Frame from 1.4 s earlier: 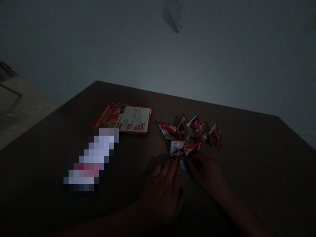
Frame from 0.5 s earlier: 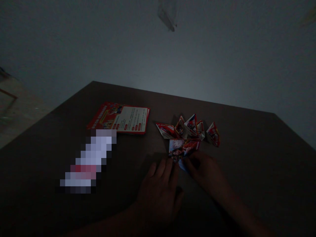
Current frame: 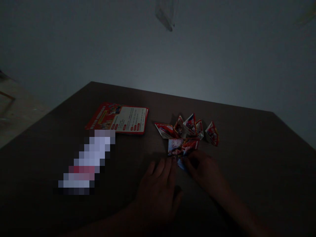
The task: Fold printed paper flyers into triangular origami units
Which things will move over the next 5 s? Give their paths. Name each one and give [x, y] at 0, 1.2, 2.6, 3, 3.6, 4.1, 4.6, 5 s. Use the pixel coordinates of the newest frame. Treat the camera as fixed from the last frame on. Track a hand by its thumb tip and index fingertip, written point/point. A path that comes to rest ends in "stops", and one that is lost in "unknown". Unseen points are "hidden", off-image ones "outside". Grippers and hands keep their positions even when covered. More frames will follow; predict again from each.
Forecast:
blue printed paper flyer: [181, 153] [181, 153] [187, 159] [187, 166] [185, 183] [187, 180] [186, 174] [185, 164]
left hand: [183, 190]/[178, 162] [183, 193]/[185, 171] [184, 192]/[180, 171] [168, 163]/[164, 154] [168, 167]/[173, 165] [167, 172]/[174, 172] [166, 176]/[171, 174] [170, 176]/[166, 174]
right hand: [186, 159]/[186, 163] [186, 160]/[186, 163] [197, 158]/[195, 152] [199, 164]/[199, 163] [209, 180]/[202, 182] [199, 179]/[193, 182] [204, 186]/[187, 176] [194, 176]/[189, 176]

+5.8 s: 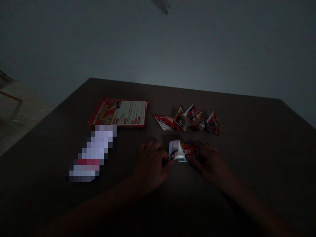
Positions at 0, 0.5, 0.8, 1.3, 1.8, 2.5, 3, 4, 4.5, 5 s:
blue printed paper flyer: [183, 151] [184, 150] [183, 150] [183, 150] [183, 151] [179, 150] [179, 150] [184, 157] [184, 162] [182, 156]
left hand: [172, 162]/[168, 162] [172, 161]/[168, 161] [172, 161]/[169, 161] [172, 162]/[168, 161] [173, 162]/[168, 161] [168, 161]/[166, 158] [163, 152]/[163, 147] [168, 162]/[174, 161] [172, 156]/[172, 156] [169, 153]/[169, 155]
right hand: [188, 156]/[189, 155] [180, 159]/[190, 145] [178, 159]/[189, 141] [185, 158]/[191, 140] [203, 157]/[205, 141] [188, 158]/[192, 159] [188, 158]/[192, 160] [192, 166]/[187, 166] [190, 174]/[182, 169] [184, 174]/[178, 169]

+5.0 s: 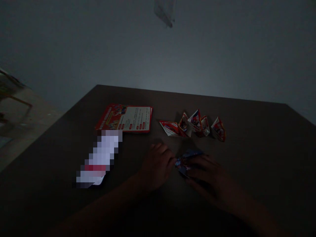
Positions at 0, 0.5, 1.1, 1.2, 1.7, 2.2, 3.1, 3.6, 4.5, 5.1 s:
blue printed paper flyer: [188, 163] [188, 162] [190, 158] [191, 156] [192, 154] [191, 154] [191, 153] [192, 153] [194, 157] [196, 176]
left hand: [174, 159]/[174, 161] [175, 165]/[177, 165] [177, 168]/[182, 163] [181, 176]/[187, 165] [186, 181]/[185, 161] [186, 180]/[182, 159] [186, 181]/[183, 160] [187, 181]/[186, 162] [189, 184]/[189, 164] [190, 184]/[187, 170]
right hand: [191, 182]/[184, 176] [192, 177]/[186, 175] [193, 162]/[192, 168] [193, 161]/[192, 165] [193, 158]/[191, 162] [193, 156]/[193, 161] [194, 156]/[193, 161] [194, 156]/[193, 161] [205, 174]/[211, 170] [200, 165]/[197, 159]

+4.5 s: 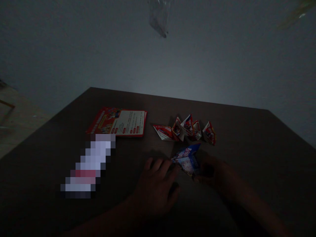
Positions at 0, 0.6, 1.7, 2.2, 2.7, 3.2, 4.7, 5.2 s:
blue printed paper flyer: [187, 161] [188, 180] [183, 171] [181, 170] [181, 170] [181, 169] [178, 172] [177, 172]
left hand: [181, 188]/[182, 168] [182, 188]/[179, 174] [182, 188]/[184, 174] [179, 185]/[182, 173] [179, 185]/[182, 172] [178, 179]/[181, 174] [171, 171]/[166, 170] [157, 169]/[151, 173]
right hand: [197, 177]/[203, 173] [192, 169]/[189, 163] [191, 184]/[185, 170] [191, 185]/[184, 172] [192, 184]/[185, 172] [193, 181]/[182, 171] [184, 173]/[190, 177] [198, 173]/[200, 177]

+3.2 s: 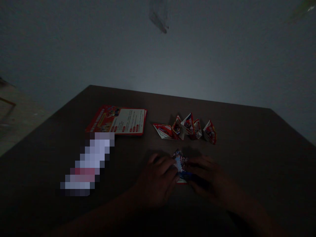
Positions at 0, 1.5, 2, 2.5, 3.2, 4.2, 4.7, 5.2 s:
blue printed paper flyer: [181, 168] [177, 171] [177, 171] [180, 171] [181, 167] [182, 180] [175, 172] [176, 170]
left hand: [178, 178]/[181, 173] [171, 170]/[166, 169] [157, 168]/[151, 171] [164, 169]/[162, 174] [166, 172]/[173, 171] [171, 182]/[177, 175] [171, 184]/[174, 178] [175, 180]/[172, 177]
right hand: [193, 180]/[182, 169] [184, 172]/[190, 176] [198, 172]/[200, 176] [197, 170]/[196, 169] [194, 165]/[191, 160] [186, 168]/[182, 154] [185, 183]/[176, 181] [179, 180]/[178, 180]

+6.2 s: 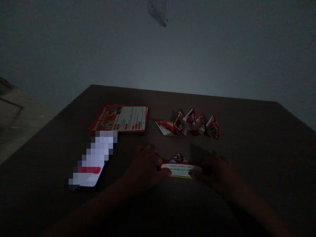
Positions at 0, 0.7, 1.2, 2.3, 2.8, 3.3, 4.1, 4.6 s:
blue printed paper flyer: [179, 168] [182, 166] [180, 167] [183, 165] [184, 169] [182, 171] [186, 165] [186, 161]
left hand: [169, 174]/[160, 170] [161, 163]/[162, 160] [168, 174]/[171, 166] [168, 171]/[171, 171] [169, 171]/[174, 168] [171, 173]/[175, 170] [171, 172]/[175, 171] [169, 166]/[173, 165]
right hand: [194, 172]/[200, 176] [206, 172]/[200, 164] [194, 172]/[188, 160] [201, 168]/[196, 169] [199, 172]/[193, 175] [189, 201]/[181, 177] [181, 191]/[172, 178] [181, 180]/[174, 165]

